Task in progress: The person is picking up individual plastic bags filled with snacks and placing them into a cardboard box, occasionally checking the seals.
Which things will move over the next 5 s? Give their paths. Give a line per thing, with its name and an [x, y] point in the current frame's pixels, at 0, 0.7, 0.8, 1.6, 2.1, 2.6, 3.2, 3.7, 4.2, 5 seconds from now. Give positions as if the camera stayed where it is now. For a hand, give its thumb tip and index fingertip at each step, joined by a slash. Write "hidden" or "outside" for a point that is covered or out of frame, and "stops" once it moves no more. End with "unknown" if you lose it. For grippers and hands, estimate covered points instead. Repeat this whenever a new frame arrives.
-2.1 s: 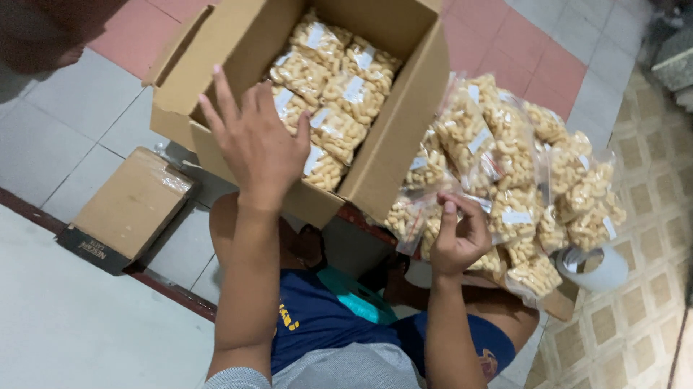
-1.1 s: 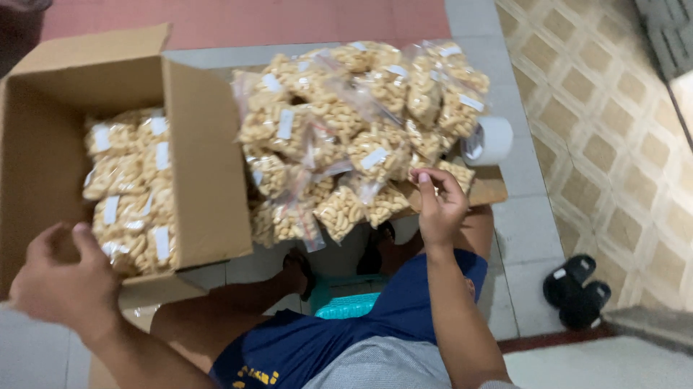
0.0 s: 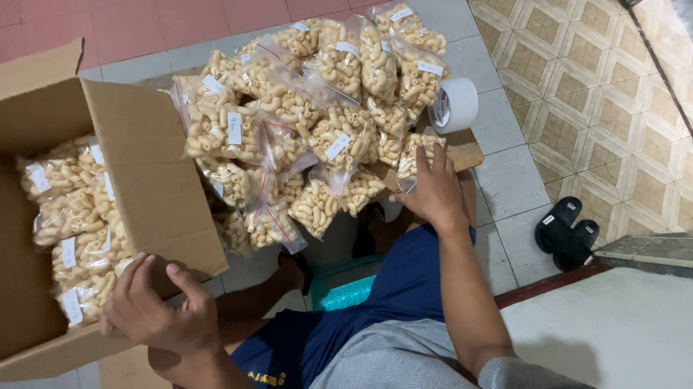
small labeled zip bag of macaroni snacks: [418, 155] [418, 155] [418, 155] [418, 155] [419, 147] [351, 214] [329, 223] [333, 228] [330, 231] [303, 243]
left hand: [163, 266]/[153, 260] [158, 269]/[153, 263] [158, 269]/[154, 264] [205, 287]/[191, 283] [319, 248]/[316, 235] [353, 238]/[312, 193] [313, 239]/[294, 221] [327, 246]/[302, 222] [316, 251]/[296, 221] [260, 229]/[266, 227]
right hand: [393, 197]/[421, 146] [417, 188]/[417, 146] [417, 188]/[417, 146] [423, 178]/[418, 153] [437, 158]/[439, 147] [383, 200]/[379, 198] [376, 203]/[379, 183] [352, 208]/[337, 190] [334, 204]/[327, 195] [307, 222]/[303, 215]

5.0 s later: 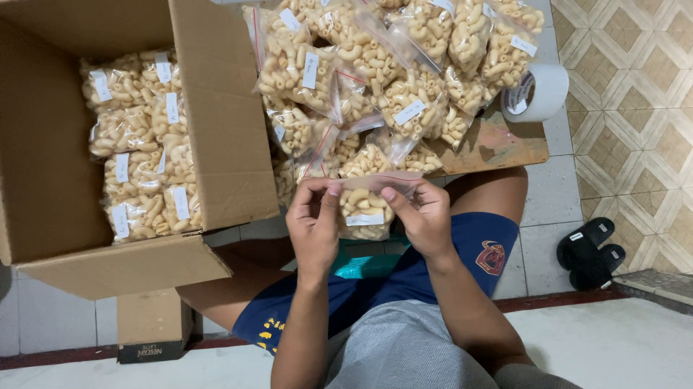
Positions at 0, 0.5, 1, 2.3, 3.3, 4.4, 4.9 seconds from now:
small labeled zip bag of macaroni snacks: [365, 209] [368, 208] [341, 193] [321, 220] [375, 182] [263, 186] [193, 150]
left hand: [335, 185]/[340, 184] [367, 195]/[363, 183] [319, 180]/[325, 181] [292, 190]/[294, 177] [366, 195]/[343, 159] [221, 234]/[194, 214] [75, 227]/[62, 213]
right hand: [384, 188]/[379, 180] [387, 176]/[384, 176] [390, 190]/[393, 170] [317, 264]/[310, 225] [377, 202]/[428, 131] [295, 178]/[297, 122] [217, 164]/[209, 98]

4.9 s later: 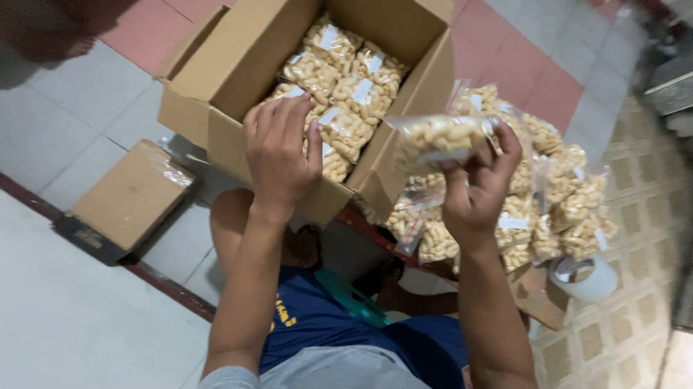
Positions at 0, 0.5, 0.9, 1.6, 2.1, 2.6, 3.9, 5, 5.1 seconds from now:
small labeled zip bag of macaroni snacks: [442, 143] [335, 106] [339, 114] [333, 117] [332, 140] [332, 142] [393, 163] [405, 165] [400, 162]
left hand: [320, 120]/[318, 105] [306, 131]/[296, 105] [308, 123]/[306, 102] [318, 120]/[301, 113] [316, 122]/[303, 117] [316, 125]/[305, 126] [308, 122]/[303, 122] [345, 165]/[333, 132] [342, 168]/[330, 133]
right hand: [445, 163]/[495, 127] [353, 112]/[363, 85] [352, 116]/[357, 91] [336, 129]/[349, 121] [338, 154]/[337, 126] [337, 170]/[329, 148] [420, 197]/[425, 195] [511, 288]/[509, 291] [510, 289]/[507, 291]

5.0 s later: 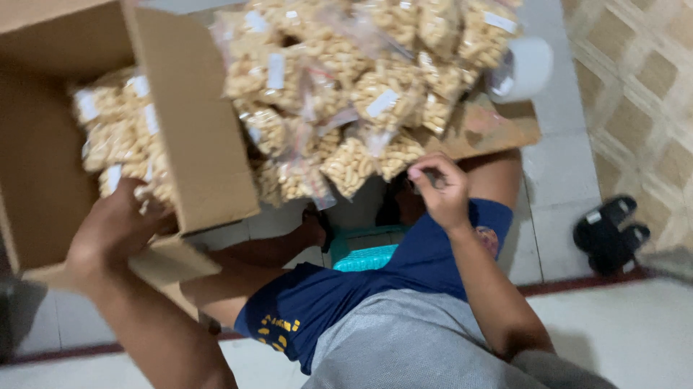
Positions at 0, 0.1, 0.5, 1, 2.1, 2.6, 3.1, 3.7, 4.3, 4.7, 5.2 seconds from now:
small labeled zip bag of macaroni snacks: [158, 197] [152, 198] [141, 210] [141, 205] outside outside outside outside outside outside outside
left hand: [171, 210]/[146, 188] [174, 213]/[147, 190] [178, 209]/[143, 187] [199, 221]/[153, 184] [68, 171]/outside outside [17, 180]/outside [26, 177]/outside [18, 179]/outside [20, 181]/outside [19, 182]/outside
right hand: [413, 169]/[414, 172] [417, 167]/[417, 171] [415, 166]/[419, 169] [414, 165]/[418, 168] [236, 185]/[245, 181] [142, 158]/[145, 163] [173, 168]/[147, 154] [190, 186]/[143, 156] [188, 193]/[140, 161] [170, 178]/[136, 162] [154, 215]/[130, 164]

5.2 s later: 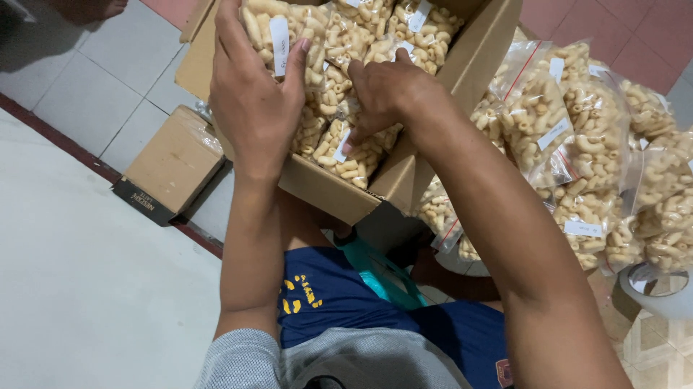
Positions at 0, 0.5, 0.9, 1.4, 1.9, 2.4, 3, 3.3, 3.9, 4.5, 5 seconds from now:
small labeled zip bag of macaroni snacks: [285, 43] [287, 45] [288, 44] [319, 56] [329, 86] [342, 108] [358, 156] stops
left hand: [306, 36]/outside [307, 37]/[241, 0] [309, 37]/outside [338, 57]/[279, 5] [341, 84]/[303, 55] [363, 123]/[312, 71] [347, 64]/[306, 56] [352, 83]/[311, 65] [316, 86]/[307, 76] [323, 59]/[328, 53] [472, 161]/[480, 115]
right hand: [344, 153]/[356, 87] [334, 128]/[359, 85] [345, 150]/[360, 100] [348, 138]/[372, 117] [359, 10]/[360, 22] [337, 109]/[325, 82] [340, 165]/[341, 133] [347, 166]/[324, 107] [343, 167]/[346, 133] [356, 139]/[369, 101] outside

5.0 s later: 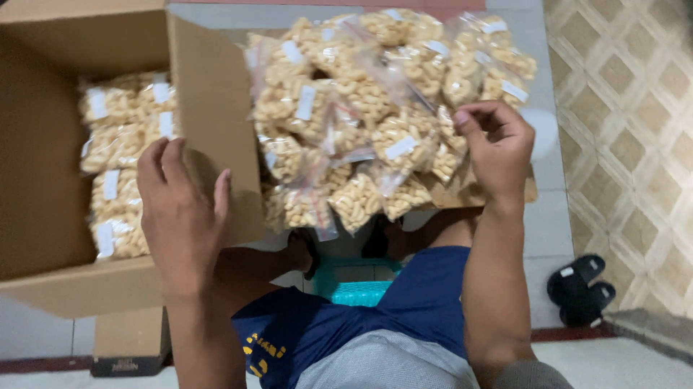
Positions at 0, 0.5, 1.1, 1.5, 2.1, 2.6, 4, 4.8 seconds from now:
plump clear zip bag of macaroni snacks: [463, 67] [463, 67] [470, 74] [481, 56] [485, 173] [443, 215] [400, 235] [382, 227]
left hand: [220, 177]/[181, 147] [227, 187]/[202, 144] [237, 183]/[210, 145] [227, 184]/[199, 145] [251, 168]/[241, 155] [423, 203]/[419, 181] [390, 229]/[394, 203] [364, 206]/[378, 203]
right hand: [457, 114]/[460, 114] [560, 72]/[570, 67] [475, 101]/[500, 19] [475, 98]/[507, 15] [514, 197]/[499, 143] [476, 235]/[453, 173] [417, 212]/[423, 207] [404, 219]/[426, 203]

